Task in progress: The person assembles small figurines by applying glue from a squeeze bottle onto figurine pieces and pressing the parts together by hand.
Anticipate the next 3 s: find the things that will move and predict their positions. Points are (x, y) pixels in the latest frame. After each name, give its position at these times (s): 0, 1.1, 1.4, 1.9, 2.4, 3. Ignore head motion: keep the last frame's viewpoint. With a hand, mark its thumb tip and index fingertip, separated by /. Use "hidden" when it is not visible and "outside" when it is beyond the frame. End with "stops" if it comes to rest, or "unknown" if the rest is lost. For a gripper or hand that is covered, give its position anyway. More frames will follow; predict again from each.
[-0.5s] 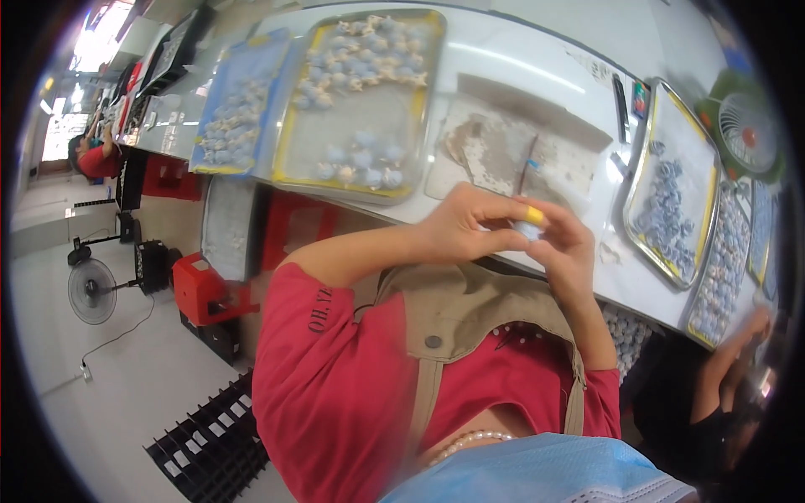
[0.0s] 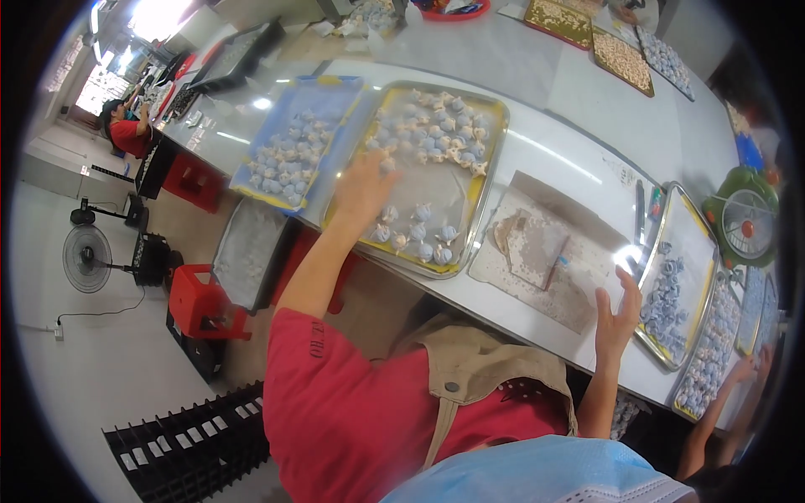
white squeeze glue bottle with blue tip: (595, 282) (622, 332) (623, 333) (610, 340) (610, 304) (591, 292)
small blue and cream figurine: hidden (553, 304) (552, 304) (548, 304) (547, 294) (602, 144)
left hand: (396, 177)/(385, 166) (555, 314)/(559, 292) (550, 305)/(558, 291) (548, 316)/(553, 294) (541, 294)/(551, 279) (602, 142)/(599, 132)
right hand: (605, 291)/(619, 272) (602, 338)/(614, 329) (612, 339)/(621, 331) (597, 343)/(615, 335) (605, 303)/(609, 302) (604, 290)/(622, 272)

